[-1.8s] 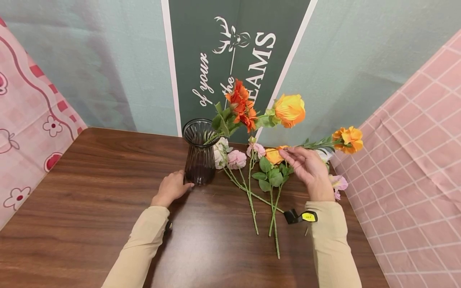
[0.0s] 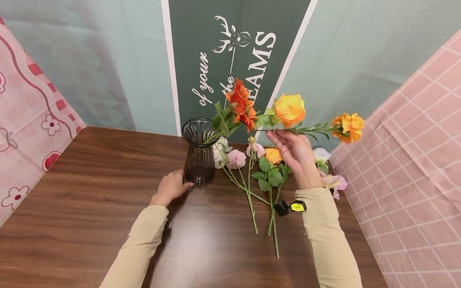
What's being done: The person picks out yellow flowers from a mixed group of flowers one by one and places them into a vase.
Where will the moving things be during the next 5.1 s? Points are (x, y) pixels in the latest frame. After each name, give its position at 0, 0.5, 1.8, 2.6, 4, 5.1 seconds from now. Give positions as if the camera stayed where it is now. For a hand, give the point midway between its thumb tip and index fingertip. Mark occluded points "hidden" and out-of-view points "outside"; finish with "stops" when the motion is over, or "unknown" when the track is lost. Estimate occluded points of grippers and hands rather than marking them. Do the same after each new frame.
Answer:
ruffled yellow-orange marigold: (347, 128) (348, 123) (342, 109) (326, 109) (304, 108) (297, 107)
right hand: (285, 129) (278, 128) (263, 126) (251, 128) (233, 134) (235, 139)

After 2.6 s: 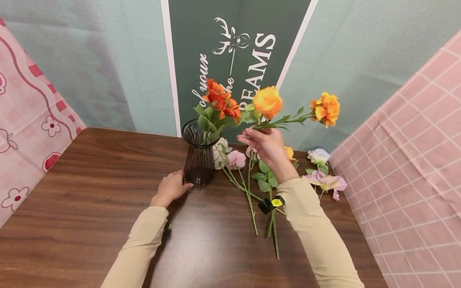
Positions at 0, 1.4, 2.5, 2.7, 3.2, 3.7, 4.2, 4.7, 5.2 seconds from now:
ruffled yellow-orange marigold: (326, 110) (303, 109) (297, 108) stops
right hand: (251, 128) (233, 135) (235, 140) (240, 142) (252, 150) (266, 167) (281, 182) (286, 192) (283, 197)

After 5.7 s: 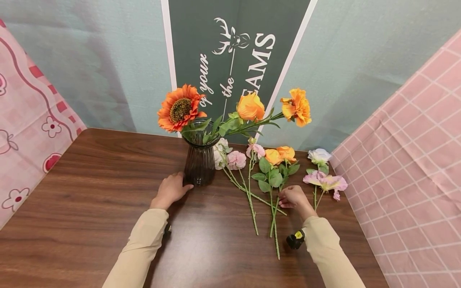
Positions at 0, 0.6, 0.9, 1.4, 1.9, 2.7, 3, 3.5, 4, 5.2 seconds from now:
large yellow-orange rose: (287, 154) (286, 153) (287, 154) (290, 153) (299, 152) (313, 150) (318, 149) (324, 147) (327, 145) (335, 138)
right hand: (285, 196) (286, 196) (286, 196) (287, 193) (288, 192) (291, 189) (291, 187) (292, 180) (292, 174) (290, 156)

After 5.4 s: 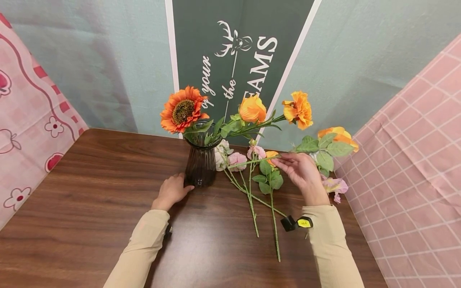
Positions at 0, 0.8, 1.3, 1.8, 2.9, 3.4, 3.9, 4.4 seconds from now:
large yellow-orange rose: (338, 138) (341, 137) (341, 134) (342, 134) (349, 123) (351, 110) (349, 100) (342, 92)
right hand: (291, 156) (287, 148) (283, 143) (280, 139) (276, 131) (271, 128) (268, 125) (258, 123)

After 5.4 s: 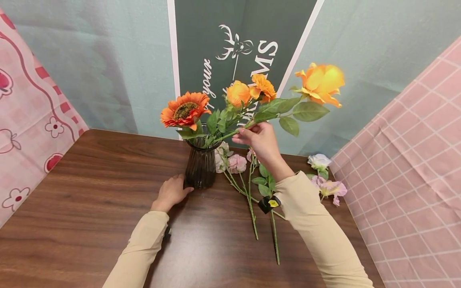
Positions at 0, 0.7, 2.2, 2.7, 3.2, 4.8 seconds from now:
large yellow-orange rose: (321, 83) (307, 86) (284, 93) (279, 101) (275, 104) (261, 109)
right hand: (244, 128) (235, 132) (225, 140) (224, 143) (230, 150) (258, 164)

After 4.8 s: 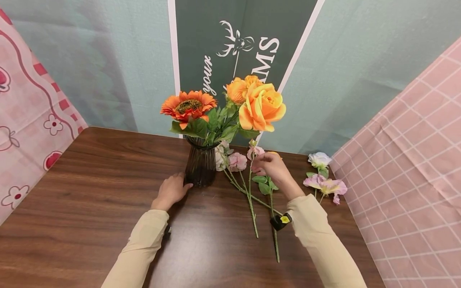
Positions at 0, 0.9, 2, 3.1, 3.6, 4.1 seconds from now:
small yellow-orange rose: (273, 153) (273, 153) (275, 160) (278, 159) (288, 156) (300, 155)
right hand: (258, 163) (279, 192) (276, 202) (279, 200) (281, 195) (286, 190)

